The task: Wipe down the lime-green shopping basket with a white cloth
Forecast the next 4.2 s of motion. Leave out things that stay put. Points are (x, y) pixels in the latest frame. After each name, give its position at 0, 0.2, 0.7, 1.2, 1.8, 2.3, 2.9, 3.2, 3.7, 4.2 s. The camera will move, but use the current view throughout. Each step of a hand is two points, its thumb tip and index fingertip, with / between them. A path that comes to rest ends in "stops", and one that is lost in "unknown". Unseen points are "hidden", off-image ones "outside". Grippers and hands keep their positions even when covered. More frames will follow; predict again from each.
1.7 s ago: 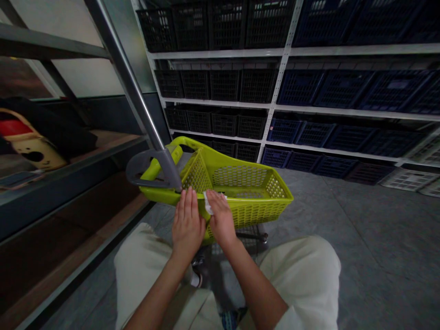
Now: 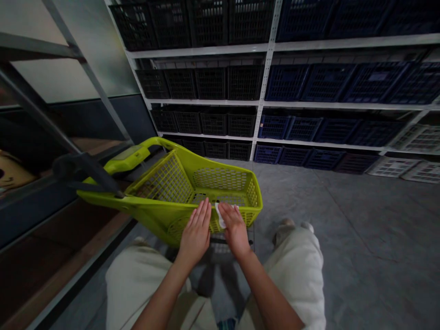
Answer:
white cloth: (224, 214) (252, 214) (221, 213) (256, 213) (255, 212) (222, 211) (244, 211) (228, 211) (239, 210) (256, 212)
right hand: (230, 224)/(216, 204) (257, 225)/(246, 205) (222, 224)/(209, 203) (256, 226)/(249, 203) (258, 227)/(249, 204) (224, 220)/(211, 201) (243, 220)/(236, 199) (231, 222)/(218, 202) (239, 221)/(232, 200) (259, 223)/(250, 203)

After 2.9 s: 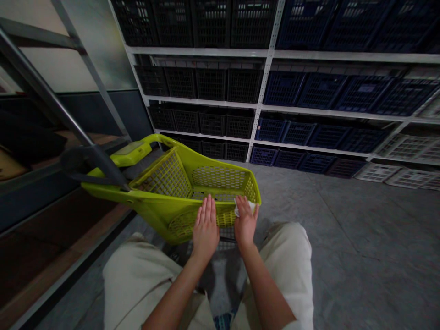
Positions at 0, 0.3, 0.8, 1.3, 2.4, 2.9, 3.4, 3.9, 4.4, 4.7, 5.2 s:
white cloth: (243, 208) (228, 208) (238, 207) (255, 209) (231, 206) (258, 208) (229, 208) (235, 207) (255, 209) (245, 207) (249, 208)
right hand: (242, 217)/(235, 197) (231, 219)/(218, 199) (238, 218)/(231, 198) (257, 220)/(249, 201) (231, 215)/(222, 197) (260, 220)/(253, 201) (232, 220)/(220, 200) (236, 217)/(229, 198) (258, 220)/(250, 200) (244, 216)/(238, 198) (253, 220)/(244, 200)

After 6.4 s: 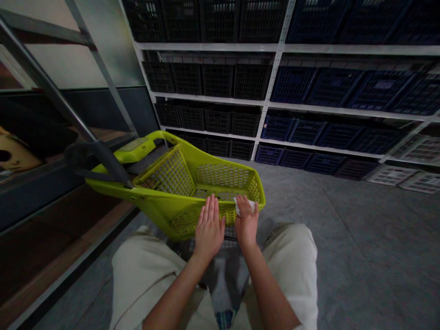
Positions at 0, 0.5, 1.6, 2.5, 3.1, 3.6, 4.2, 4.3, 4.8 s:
white cloth: (243, 205) (261, 208) (236, 206) (227, 205) (255, 206) (251, 206) (228, 204) (232, 204) (249, 206)
right hand: (242, 216)/(235, 197) (264, 218)/(257, 200) (235, 216)/(229, 197) (228, 215)/(219, 197) (253, 216)/(248, 197) (256, 220)/(247, 199) (227, 213)/(218, 196) (235, 216)/(224, 197) (247, 217)/(241, 197)

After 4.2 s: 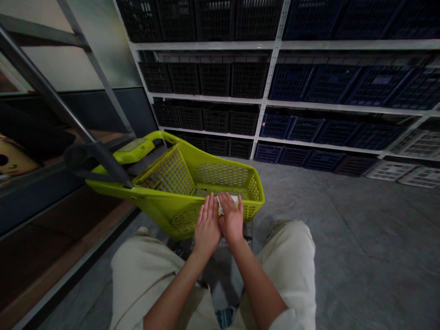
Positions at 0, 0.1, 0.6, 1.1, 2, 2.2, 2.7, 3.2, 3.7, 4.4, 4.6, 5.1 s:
white cloth: (226, 204) (230, 203) (247, 204) (253, 205) (262, 207) (250, 205) (251, 206) (223, 205) (259, 206) (263, 207) (263, 204) (244, 217)
left hand: (217, 216)/(216, 197) (218, 215)/(216, 197) (220, 215)/(216, 197) (220, 215)/(217, 198) (220, 216)/(218, 198) (220, 216)/(217, 197) (218, 217)/(216, 198) (215, 218)/(215, 199) (218, 217)/(216, 198) (217, 216)/(216, 198) (217, 215)/(216, 197) (199, 206)/(194, 189)
right hand: (225, 212)/(216, 196) (234, 215)/(222, 196) (245, 215)/(239, 196) (258, 218)/(248, 198) (264, 216)/(256, 199) (249, 214)/(243, 196) (256, 218)/(247, 199) (222, 215)/(213, 198) (261, 219)/(257, 198) (268, 219)/(258, 200) (269, 217)/(259, 200) (247, 225)/(238, 213)

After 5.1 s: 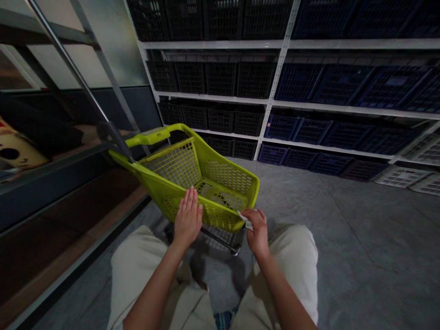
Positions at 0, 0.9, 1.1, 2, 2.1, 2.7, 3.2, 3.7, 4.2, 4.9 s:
white cloth: (247, 220) (195, 230) (222, 218) (233, 210) (209, 225) (210, 225) (240, 207) (236, 207) (209, 224) (209, 223)
left hand: (201, 206)/(196, 189) (183, 228)/(185, 209) (189, 242)/(190, 221) (203, 241)/(197, 221) (202, 242)/(197, 222) (203, 242)/(198, 221) (205, 240)/(199, 221) (203, 241)/(198, 220) (200, 242)/(197, 221) (204, 240)/(198, 220)
right hand: (249, 228)/(240, 215) (200, 241)/(187, 226) (232, 228)/(217, 210) (235, 224)/(223, 204) (212, 233)/(198, 218) (214, 234)/(201, 217) (242, 220)/(231, 201) (245, 219)/(230, 202) (210, 233)/(197, 219) (214, 235)/(200, 216)

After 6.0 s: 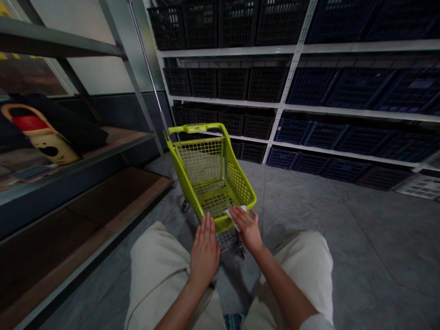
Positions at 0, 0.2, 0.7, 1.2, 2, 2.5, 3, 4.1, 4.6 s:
white cloth: (235, 215) (253, 206) (223, 224) (251, 209) (254, 206) (221, 224) (252, 207) (221, 224) (253, 205)
right hand: (244, 225)/(229, 210) (261, 221)/(248, 201) (222, 233)/(212, 217) (258, 223)/(248, 201) (263, 218)/(251, 198) (222, 235)/(212, 217) (258, 219)/(250, 198) (225, 235)/(214, 217) (261, 217)/(250, 198)

